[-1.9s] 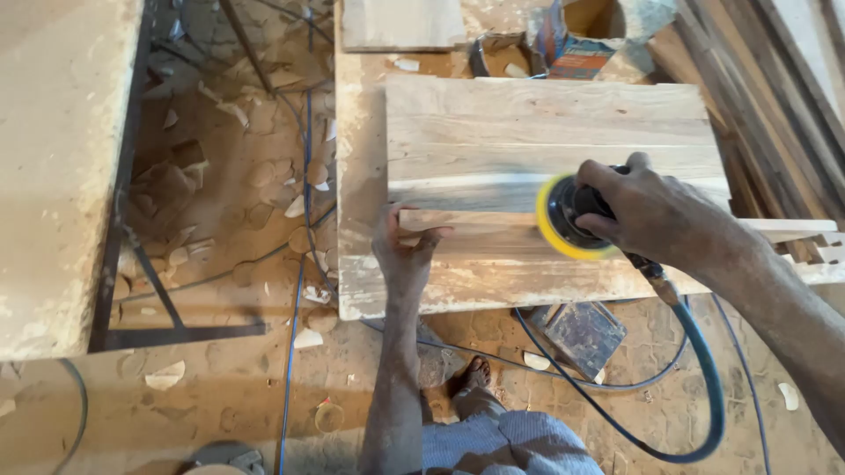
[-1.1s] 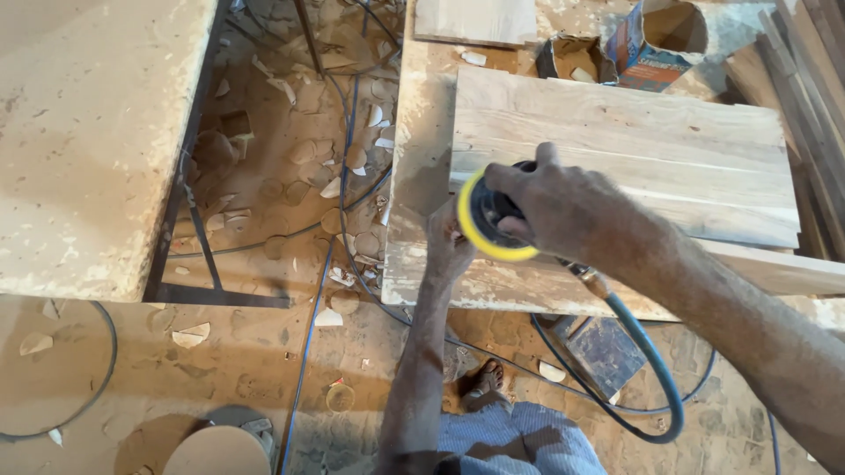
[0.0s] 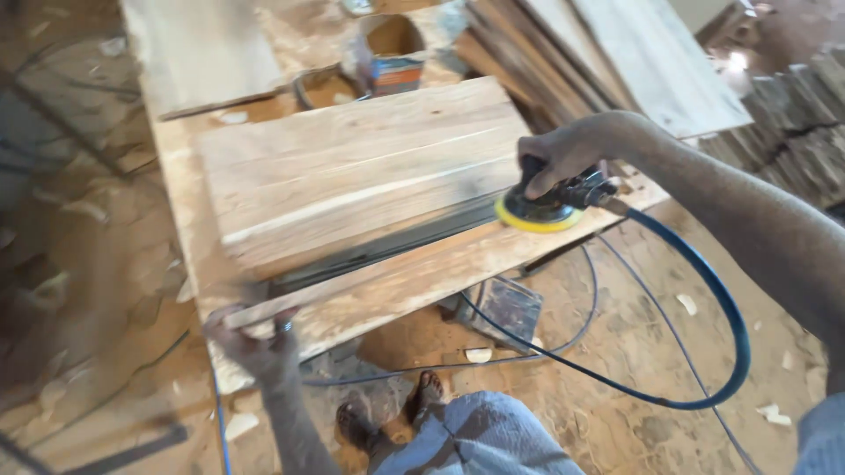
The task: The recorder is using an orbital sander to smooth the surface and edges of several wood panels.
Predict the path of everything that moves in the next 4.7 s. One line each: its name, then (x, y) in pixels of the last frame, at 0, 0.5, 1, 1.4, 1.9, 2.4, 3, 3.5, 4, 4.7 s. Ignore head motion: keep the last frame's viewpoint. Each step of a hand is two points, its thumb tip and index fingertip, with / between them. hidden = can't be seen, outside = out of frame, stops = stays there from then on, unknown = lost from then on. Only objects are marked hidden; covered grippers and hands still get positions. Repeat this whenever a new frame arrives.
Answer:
black and yellow orbital sander: (543, 195) (603, 189) (529, 191) (387, 221) (330, 238) (586, 163) (612, 280) (597, 310) (558, 312) (571, 303)
notched wood panel with brown grain: (442, 257) (438, 255) (428, 249) (455, 235) (446, 236) (413, 246) (443, 238) (452, 263) (454, 262) (473, 260)
left hand: (296, 304)/(239, 310) (288, 291)/(236, 288) (249, 283)/(254, 281) (222, 289)/(253, 265) (217, 275)/(240, 276) (208, 279)/(215, 291) (405, 246)/(363, 242) (447, 258)/(407, 244) (523, 268)/(517, 238) (539, 279)/(530, 255)
right hand: (531, 197)/(527, 173) (606, 200)/(621, 165) (523, 209)/(559, 173) (375, 252)/(388, 214) (318, 277)/(305, 242) (581, 177)/(610, 153) (622, 280)/(653, 273) (616, 300)/(613, 300) (576, 299)/(569, 298) (584, 290)/(578, 289)

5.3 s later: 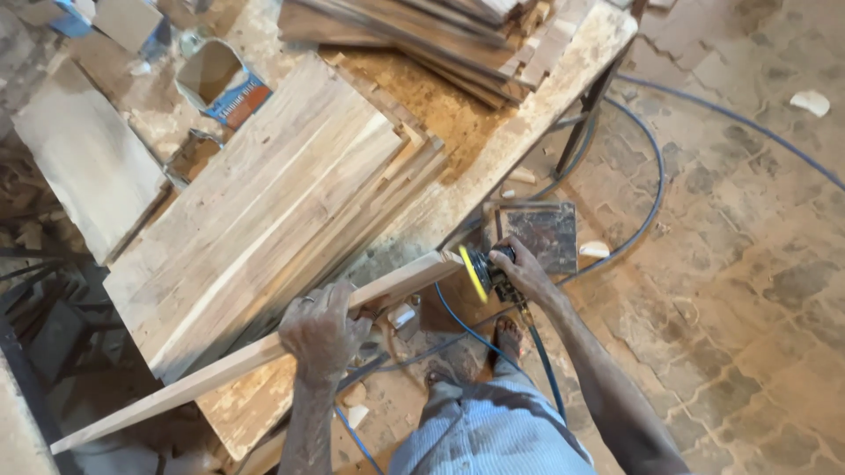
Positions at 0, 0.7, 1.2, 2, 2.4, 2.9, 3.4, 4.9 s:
black and yellow orbital sander: (487, 270) (483, 264) (485, 263) (498, 253) (502, 259) (505, 263) (503, 260) hidden
notched wood panel with brown grain: (284, 343) (282, 348) (291, 337) (306, 351) (318, 350) (317, 352) (290, 359) (177, 204)
left hand: (367, 309)/(350, 292) (370, 314)/(351, 298) (365, 303)/(350, 293) (383, 314)/(370, 312) (399, 322)/(371, 320) (376, 314)/(369, 297) (386, 299)/(358, 289) (310, 174)/(312, 181)
right hand: (492, 254)/(496, 251) (489, 251)/(493, 233) (493, 253)/(494, 233) (503, 232)/(492, 224) (502, 244)/(496, 244) (520, 256)/(529, 245) (512, 270)/(566, 236) unknown

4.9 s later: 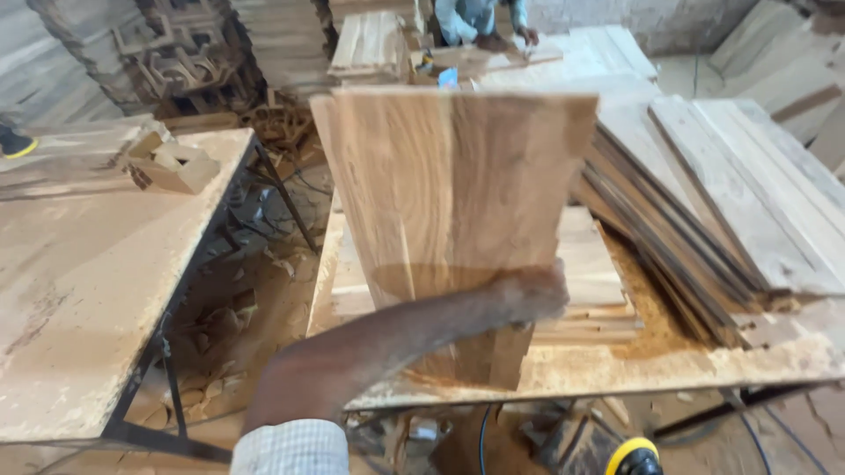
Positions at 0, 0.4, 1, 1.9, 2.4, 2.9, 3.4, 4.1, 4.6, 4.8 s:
black and yellow orbital sander: hidden outside outside outside outside outside outside (746, 463) outside outside
notched wood panel with brown grain: (449, 231) (437, 307) (484, 419) (475, 423) (463, 418) (464, 415) (459, 412) stops
left hand: (545, 288)/(543, 293) (496, 305)/(446, 267) (508, 426)/(460, 394) (557, 456)/(532, 426) (546, 447)/(527, 417) (539, 446)/(531, 417) (538, 436)/(523, 409) (536, 442)/(526, 409) (549, 431)/(526, 402) (551, 427)/(525, 400)

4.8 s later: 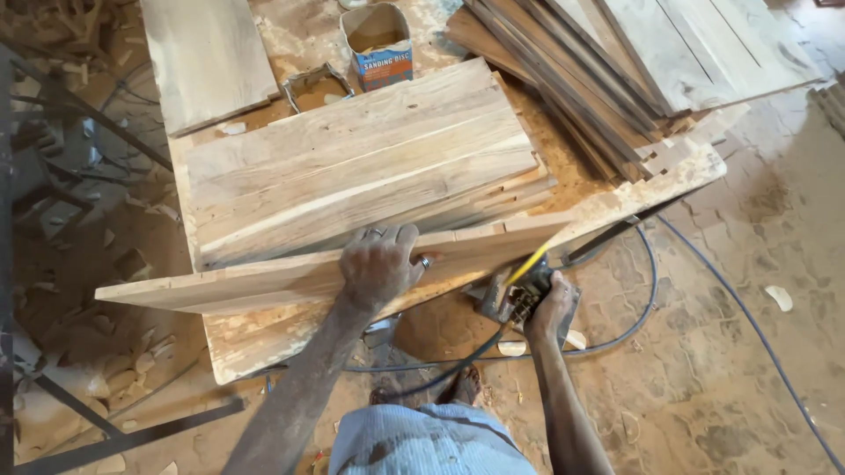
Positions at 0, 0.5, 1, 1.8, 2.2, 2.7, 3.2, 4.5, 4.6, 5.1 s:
black and yellow orbital sander: (532, 277) (556, 198) (519, 212) (531, 212) (534, 196) (439, 201) (271, 248) (255, 243) (281, 241) (468, 179)
notched wood panel with brown grain: (346, 273) (342, 281) (327, 286) (327, 269) (368, 251) (366, 243) (389, 229) (373, 228) (378, 237) (368, 243)
left hand: (436, 264)/(407, 248) (439, 256)/(404, 240) (431, 260)/(404, 249) (432, 240)/(404, 226) (450, 231)/(432, 213) (245, 274)/(211, 268) (253, 271)/(226, 262) (230, 277)/(189, 270) (226, 275)/(184, 270) (236, 282)/(185, 284)
right hand: (560, 274)/(549, 274) (563, 177)/(600, 148) (509, 203)/(545, 179) (519, 231)/(558, 198) (527, 204)/(598, 144) (424, 202)/(454, 170) (265, 260)/(268, 212) (252, 253)/(263, 205) (270, 258)/(282, 206) (448, 167)/(468, 133)

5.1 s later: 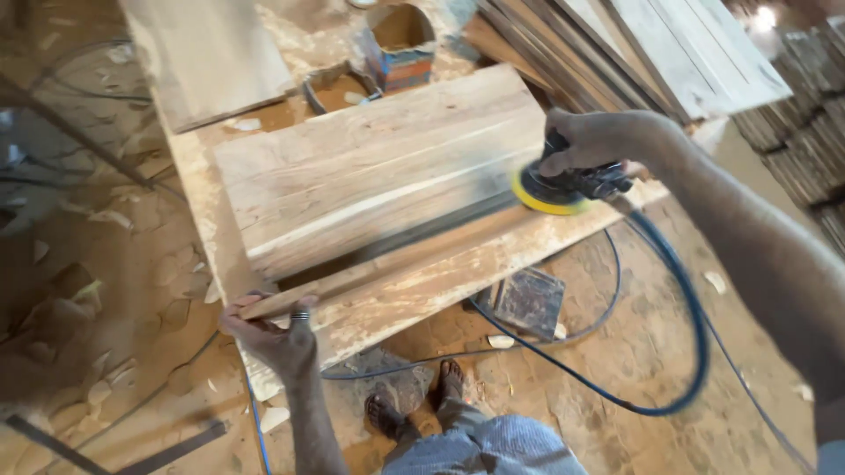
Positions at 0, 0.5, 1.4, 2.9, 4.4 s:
black and yellow orbital sander: (553, 178) (406, 244) (497, 198) (264, 274) (543, 331)
notched wood panel with brown grain: (449, 244) (471, 236) (460, 231) (465, 220) (465, 242)
left hand: (308, 293)/(250, 299) (323, 294)/(265, 301) (301, 270)/(265, 271) (303, 274)/(280, 268) (395, 287)/(350, 256)
right hand: (539, 166)/(548, 135) (393, 250)/(389, 217) (495, 211)/(522, 166) (277, 293)/(253, 246) (534, 353)/(574, 308)

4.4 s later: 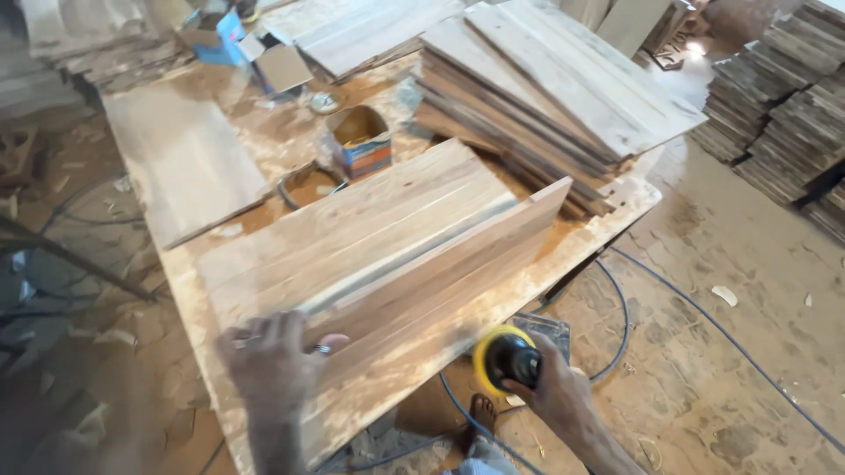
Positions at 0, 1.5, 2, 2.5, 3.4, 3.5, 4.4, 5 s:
black and yellow orbital sander: (510, 362) hidden hidden hidden (441, 159) (443, 158) (445, 161) (427, 164)
notched wood panel with brown grain: (422, 288) (556, 121) (536, 106) (546, 92) stops
wood panel with pale streak: (357, 237) (357, 237) (357, 237) (364, 248) (366, 252) (371, 254) stops
left hand: (349, 339)/(303, 316) (519, 101)/(517, 102) (508, 90)/(511, 85) (384, 201)/(368, 181) (281, 273)/(232, 266) (282, 272)/(234, 265) (287, 271)/(241, 262) (288, 275)/(244, 266)

